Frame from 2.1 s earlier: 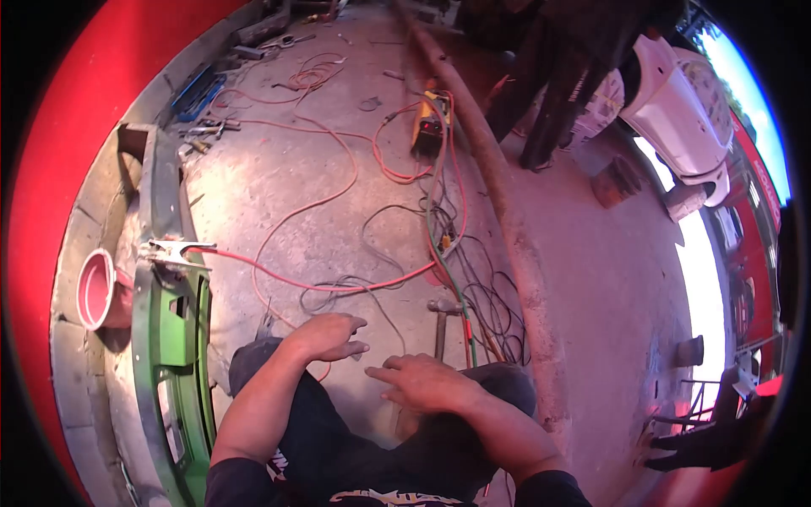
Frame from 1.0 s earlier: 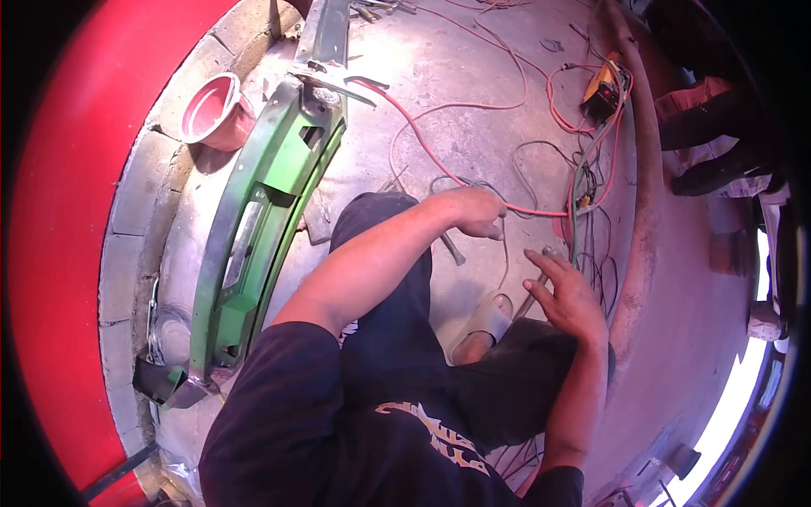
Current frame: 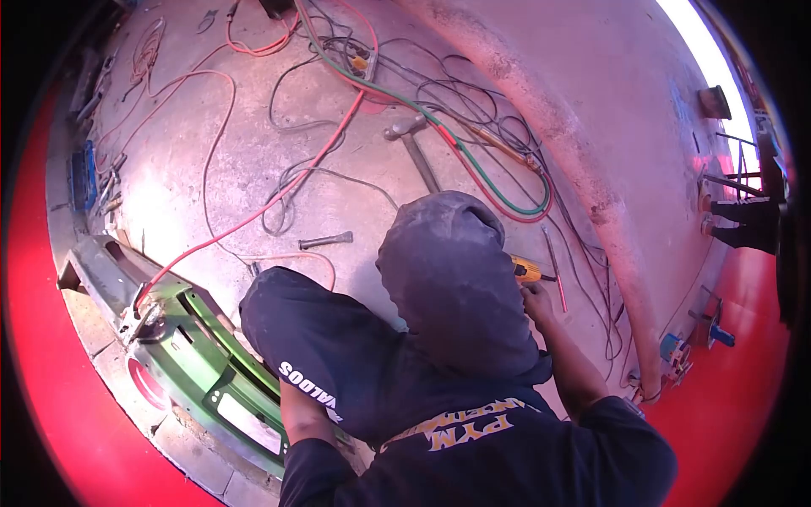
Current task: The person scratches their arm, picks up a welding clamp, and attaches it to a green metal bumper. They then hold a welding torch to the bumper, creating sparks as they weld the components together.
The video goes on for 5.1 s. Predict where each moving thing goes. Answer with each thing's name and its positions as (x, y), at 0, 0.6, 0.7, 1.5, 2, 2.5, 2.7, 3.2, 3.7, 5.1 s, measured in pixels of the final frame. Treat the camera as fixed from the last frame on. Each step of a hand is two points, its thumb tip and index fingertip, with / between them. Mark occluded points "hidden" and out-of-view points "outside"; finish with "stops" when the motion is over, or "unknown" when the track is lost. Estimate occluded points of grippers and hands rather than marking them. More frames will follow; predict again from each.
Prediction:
welding electrode holder: (255, 270) (266, 286) (264, 285) (211, 368) (183, 354) stops
left hand: (295, 315)/(288, 319) (279, 297)/(270, 307) (280, 296)/(269, 305) (228, 379)/(218, 379) (194, 367)/(185, 368) (188, 367)/(173, 368) (188, 365)/(172, 366) (184, 368)/(169, 369) (185, 369)/(170, 370) (191, 367)/(180, 367)
right hand: (519, 287)/(521, 287) (537, 287)/(533, 292) (543, 268)/(537, 271) (555, 216)/(544, 186) (566, 201)/(545, 178) (561, 201)/(539, 178) (562, 201)/(538, 178) (563, 200)/(539, 180) (561, 197)/(539, 175) (553, 193)/(544, 168)

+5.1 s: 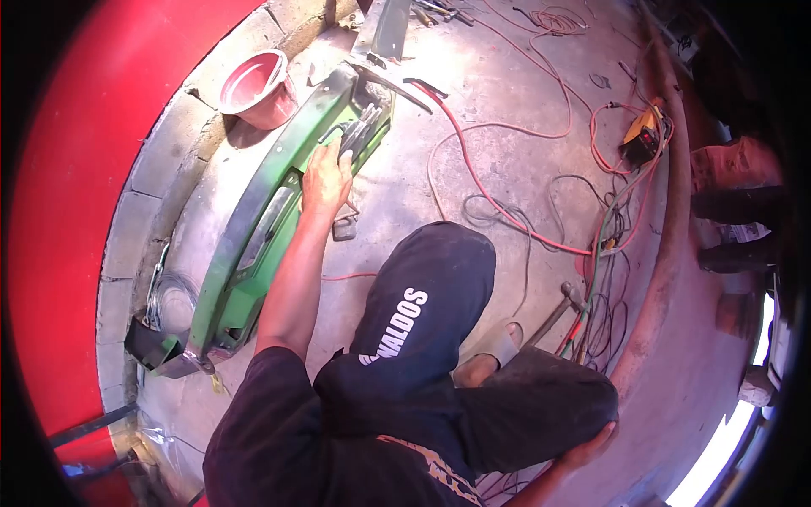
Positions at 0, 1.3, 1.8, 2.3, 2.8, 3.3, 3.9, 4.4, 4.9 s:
left hand: (347, 154)/(337, 137) (344, 169)/(338, 159) (349, 157)/(340, 139) stops
right hand: (613, 422)/(616, 410) (414, 111)/(433, 82) (511, 194)/(541, 151) (602, 311)/(614, 294) (603, 311)/(613, 292) (603, 313)/(614, 295) stops

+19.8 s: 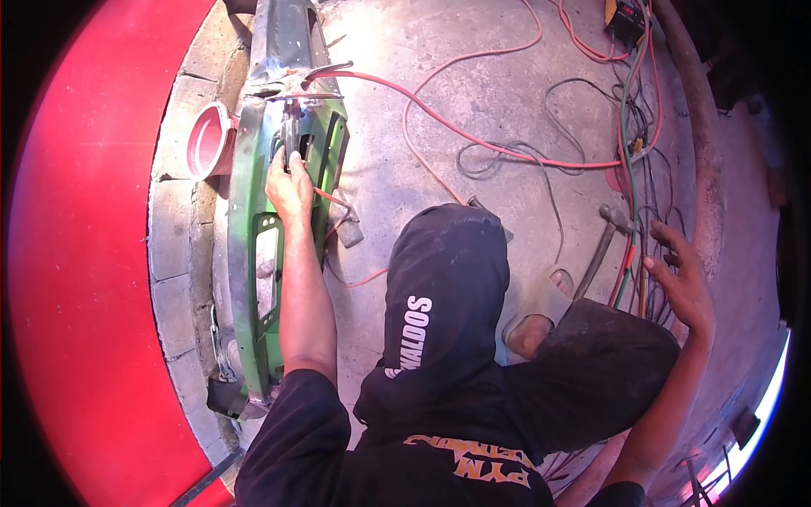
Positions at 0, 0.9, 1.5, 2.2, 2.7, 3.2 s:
welding electrode holder: (290, 134) (291, 133) (289, 134) (289, 132) (289, 131) (318, 179)
left hand: (294, 155)/(281, 150) (294, 153)/(281, 149) (293, 153)/(280, 149) (294, 150)/(280, 145) (294, 149)/(280, 141) (328, 198)/(322, 201)

